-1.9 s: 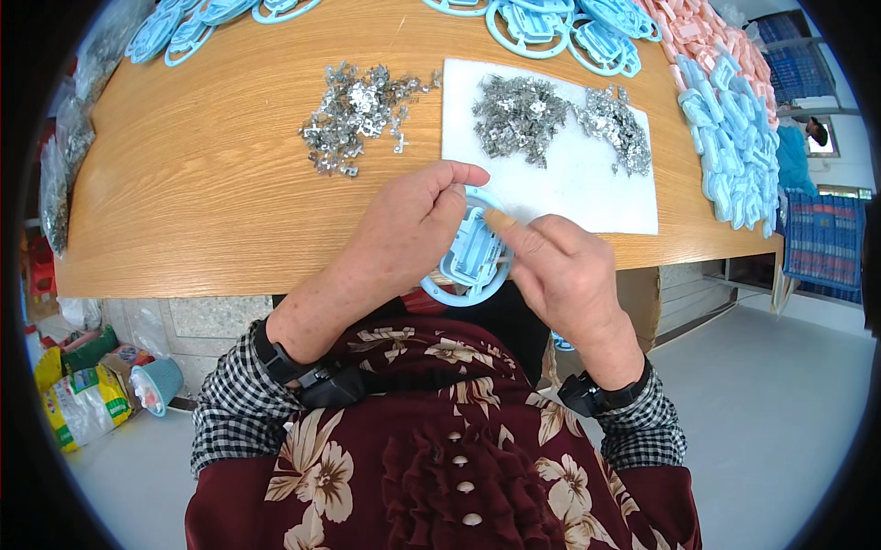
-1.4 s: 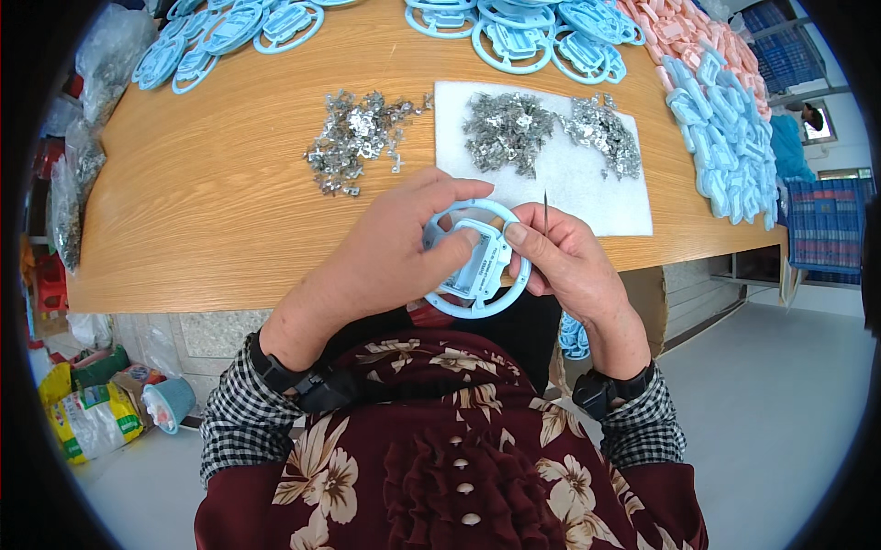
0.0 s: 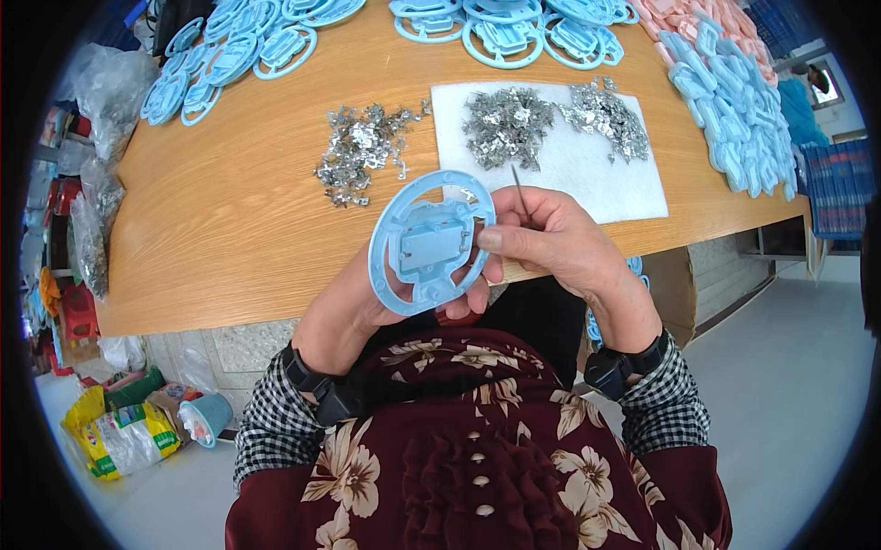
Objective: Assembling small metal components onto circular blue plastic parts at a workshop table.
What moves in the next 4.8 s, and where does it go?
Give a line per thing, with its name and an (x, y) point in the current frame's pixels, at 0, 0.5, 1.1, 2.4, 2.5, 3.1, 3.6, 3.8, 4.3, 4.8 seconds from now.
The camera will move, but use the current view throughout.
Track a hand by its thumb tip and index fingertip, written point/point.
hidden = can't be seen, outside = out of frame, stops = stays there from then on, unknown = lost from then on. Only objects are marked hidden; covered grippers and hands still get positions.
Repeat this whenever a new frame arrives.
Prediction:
blue plastic wheel-shaped part: (432, 242) (458, 199) (453, 190) (660, 301) (654, 306) hidden hidden hidden hidden hidden
blue plastic wheel-shaped part: hidden outside outside outside outside outside (456, 153) (478, 185) (478, 209) (422, 275)
thin metal pick tool: (520, 192) (551, 170) (536, 182) hidden hidden hidden (543, 162) (568, 185) (561, 196) (527, 193)
left hand: (450, 216)/(489, 237) (406, 166)/(479, 185) (470, 200)/(399, 120) (416, 186)/(451, 175) (414, 185)/(448, 174) (403, 201)/(430, 188) (382, 139)/(418, 118) (415, 160)/(449, 148) (421, 171)/(449, 168) (422, 235)/(439, 224)
right hand: (482, 233)/(477, 228) (505, 193)/(497, 209) (495, 198)/(497, 219) (686, 307)/(686, 305) (692, 309)/(693, 306) outside (505, 188)/(497, 202) (525, 207)/(521, 215) (524, 221)/(518, 226) (498, 207)/(500, 185)

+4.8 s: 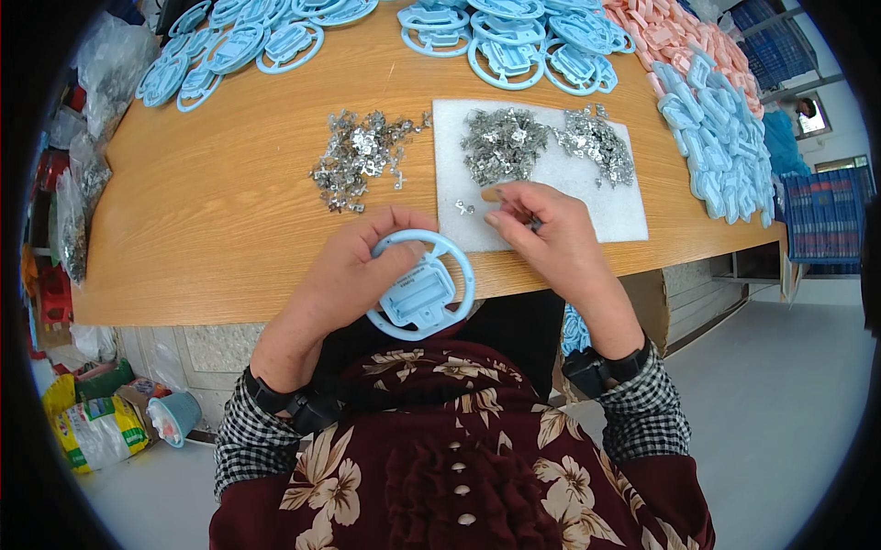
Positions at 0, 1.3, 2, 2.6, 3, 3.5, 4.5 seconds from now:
blue plastic wheel-shaped part: (418, 285) (441, 250) (444, 253) (442, 248) (445, 247) (458, 251) (420, 220)
thin metal pick tool: (520, 212) (517, 190) (515, 223) (484, 220) (500, 228) (512, 198) (498, 197)
small silver metal contact: (465, 208) (475, 217) (483, 232) hidden hidden hidden hidden
left hand: (419, 245)/(435, 235) (460, 211)/(459, 213) (438, 214)/(446, 209) (459, 214)/(449, 206) (450, 207)/(449, 203) (456, 222)/(462, 195) (431, 189)/(469, 194)
right hand: (492, 223)/(495, 202) (493, 222)/(495, 221) (490, 244)/(502, 239) (485, 234)/(485, 219) (504, 243)/(498, 218) (507, 219)/(496, 232) (488, 216)/(475, 202)

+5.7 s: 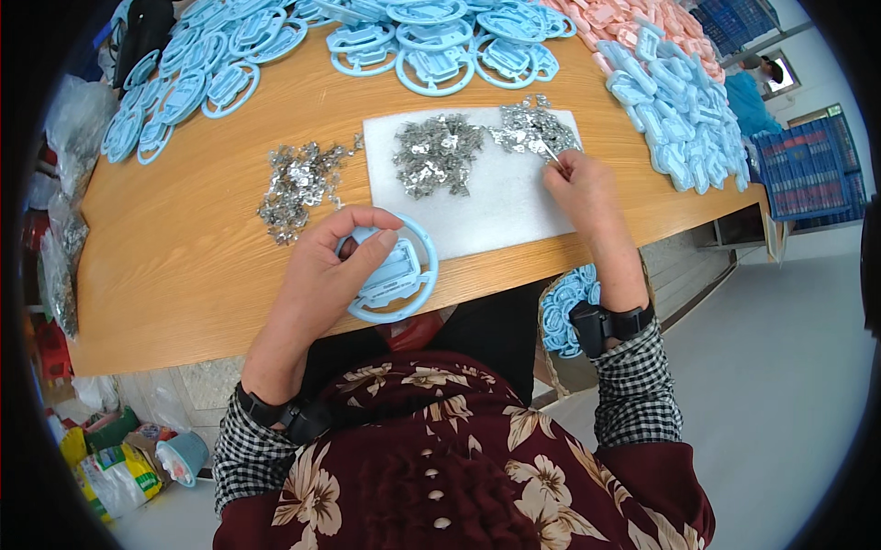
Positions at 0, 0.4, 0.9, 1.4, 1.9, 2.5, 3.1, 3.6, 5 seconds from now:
blue plastic wheel-shaped part: (387, 268) (404, 272) (395, 241) (402, 252) (402, 258) (404, 255) (404, 255) (400, 255) (384, 323)
thin metal pick tool: (553, 155) (465, 175) (464, 180) (445, 205) (419, 252) (433, 233) (428, 233) (413, 228) hidden
left hand: (390, 241)/(395, 225) (419, 232)/(423, 234) (385, 225)/(383, 192) (394, 234)/(383, 202) (398, 245)/(392, 209) (400, 241)/(395, 208) (400, 243)/(395, 209) (394, 245)/(388, 209) (353, 302)/(389, 266)
right hand: (544, 170)/(553, 173) (440, 209)/(441, 219) (445, 211)/(443, 226) (421, 222)/(425, 216) (435, 258)/(418, 231) (435, 247)/(423, 210) (460, 254)/(428, 221) (454, 240)/(440, 216) (417, 219)/(410, 209)

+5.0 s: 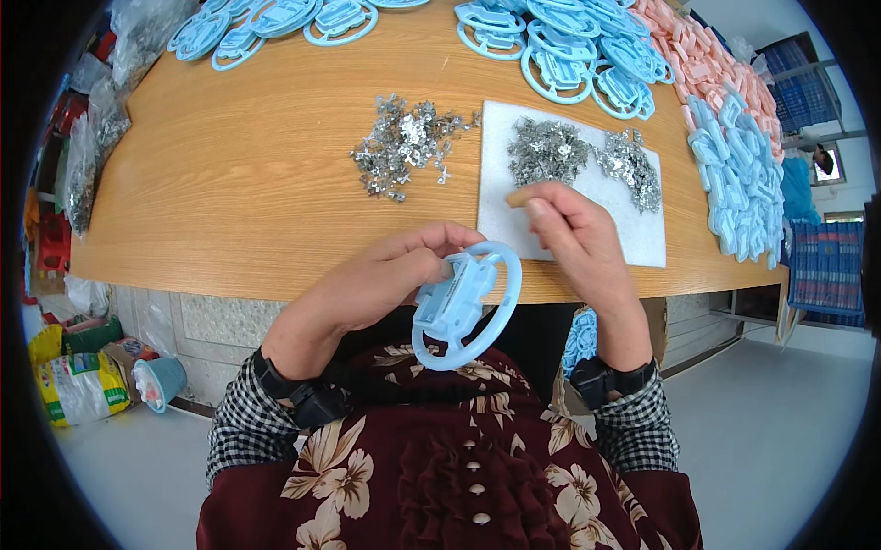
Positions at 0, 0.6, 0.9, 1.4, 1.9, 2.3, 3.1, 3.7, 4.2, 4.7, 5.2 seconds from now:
blue plastic wheel-shaped part: (465, 304) (479, 248) (480, 244) (477, 248) (499, 250) (499, 231) (503, 231) (503, 231) (502, 234) (503, 252) (491, 261)
thin metal pick tool: hidden (593, 203) (575, 199) (582, 187) (577, 193) (567, 180) (569, 179) (578, 178) (584, 185) (586, 181) (574, 177)
left hand: (442, 275)/(483, 248) (461, 233)/(473, 196) (470, 228)/(477, 188) (467, 226)/(483, 196) (537, 206)/(532, 196) (543, 186)/(535, 179) (547, 194)/(541, 188) (546, 197)/(541, 188) (547, 196)/(540, 188) (548, 208)/(534, 204) (516, 194)/(517, 199)
right hand: (527, 212)/(517, 199) (580, 204)/(583, 192) (572, 204)/(572, 192) (582, 205)/(582, 198) (571, 207)/(570, 200) (569, 200)/(572, 196) (567, 199)/(566, 203) (571, 196)/(564, 197) (568, 201)/(563, 196) (571, 199)/(565, 219) (557, 213)/(549, 218)

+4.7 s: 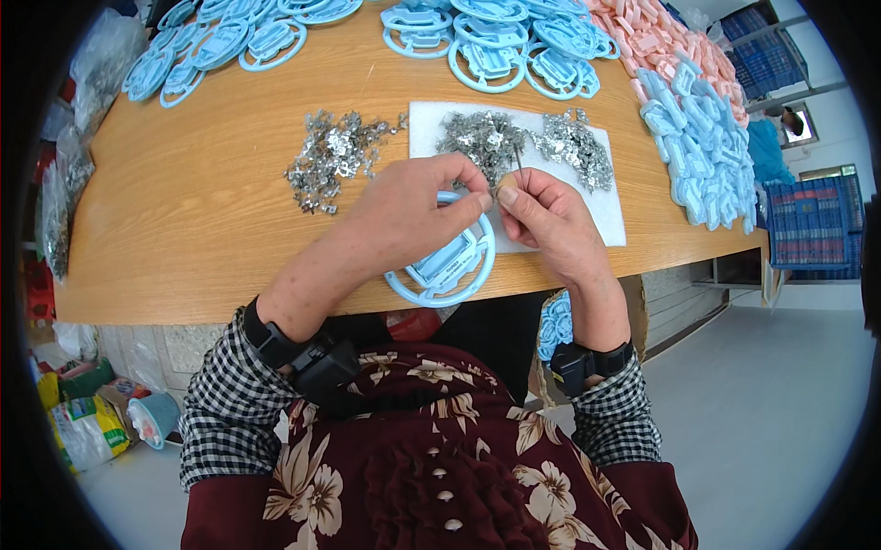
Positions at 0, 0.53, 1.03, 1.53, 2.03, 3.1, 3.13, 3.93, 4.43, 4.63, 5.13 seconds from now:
blue plastic wheel-shaped part: (439, 252) (429, 262) (425, 257) (433, 261) (432, 260) (448, 276) (448, 278) (402, 251) (439, 272) (422, 252) (424, 258)
thin metal pick tool: (519, 168) (504, 165) (446, 211) (470, 196) hidden (491, 214) (491, 214) (496, 207) (525, 174) (466, 217) (461, 241)
left hand: (479, 201)/(467, 199) (444, 191)/(449, 197) (420, 200)/(433, 198) (429, 202)/(441, 203) (425, 200)/(439, 202) (434, 236)/(445, 216) (434, 236)/(445, 214) (415, 228)/(458, 236) (426, 223)/(440, 210) (423, 216)/(424, 199) (415, 220)/(417, 196)
right hand: (504, 188)/(502, 210) (491, 205)/(484, 211) (465, 236)/(476, 229) (463, 215)/(463, 205) (484, 246)/(471, 204) (482, 227)/(462, 233) (481, 227)/(461, 232) (445, 242)/(444, 227) (512, 214)/(500, 190) (457, 232)/(459, 228) (470, 253)/(466, 240)

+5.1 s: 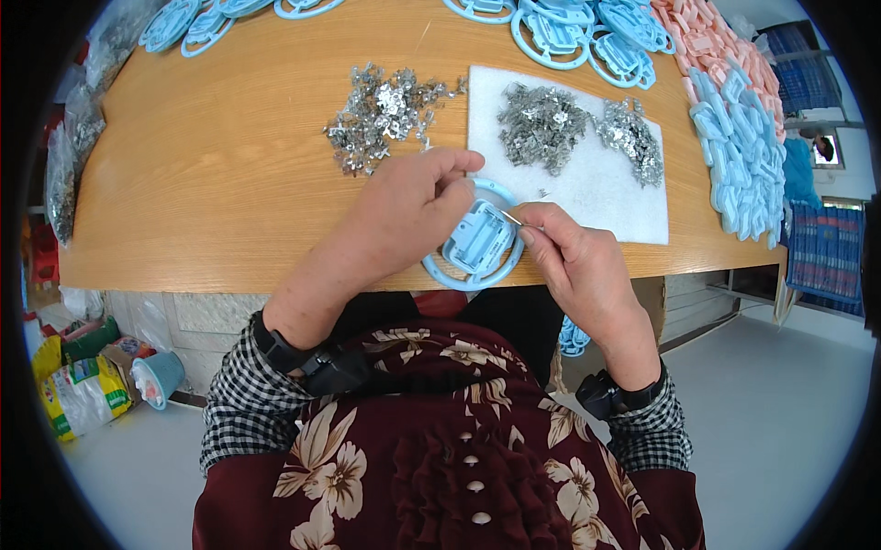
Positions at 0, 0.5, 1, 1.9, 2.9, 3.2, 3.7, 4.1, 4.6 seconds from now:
blue plastic wheel-shaped part: (474, 235) (472, 234) (474, 234) (493, 237) (471, 241) (472, 242) (621, 283) hidden hidden
blue plastic wheel-shaped part: (310, 3) (310, 3) (310, 3) (310, 3) (310, 3) (310, 3) (310, 3) outside (295, 39)
thin metal pick tool: (516, 221) (496, 216) (494, 212) (552, 189) (556, 200) (564, 198) hidden hidden hidden
left hand: (469, 193)/(470, 167) (467, 222)/(473, 172) (473, 217)/(473, 172) (486, 216)/(500, 170) (476, 209)/(529, 216) (464, 193)/(530, 214) (518, 179)/(527, 186) (330, 10)/(330, 2) (306, 40)/(285, 14)
right hand: (525, 236)/(521, 221) (539, 249)/(513, 212) (540, 244)/(527, 216) (554, 207)/(537, 191) (524, 217)/(515, 203) (544, 220)/(520, 223) (658, 281)/(641, 285) (686, 303)/(674, 299) (649, 226)/(640, 217)

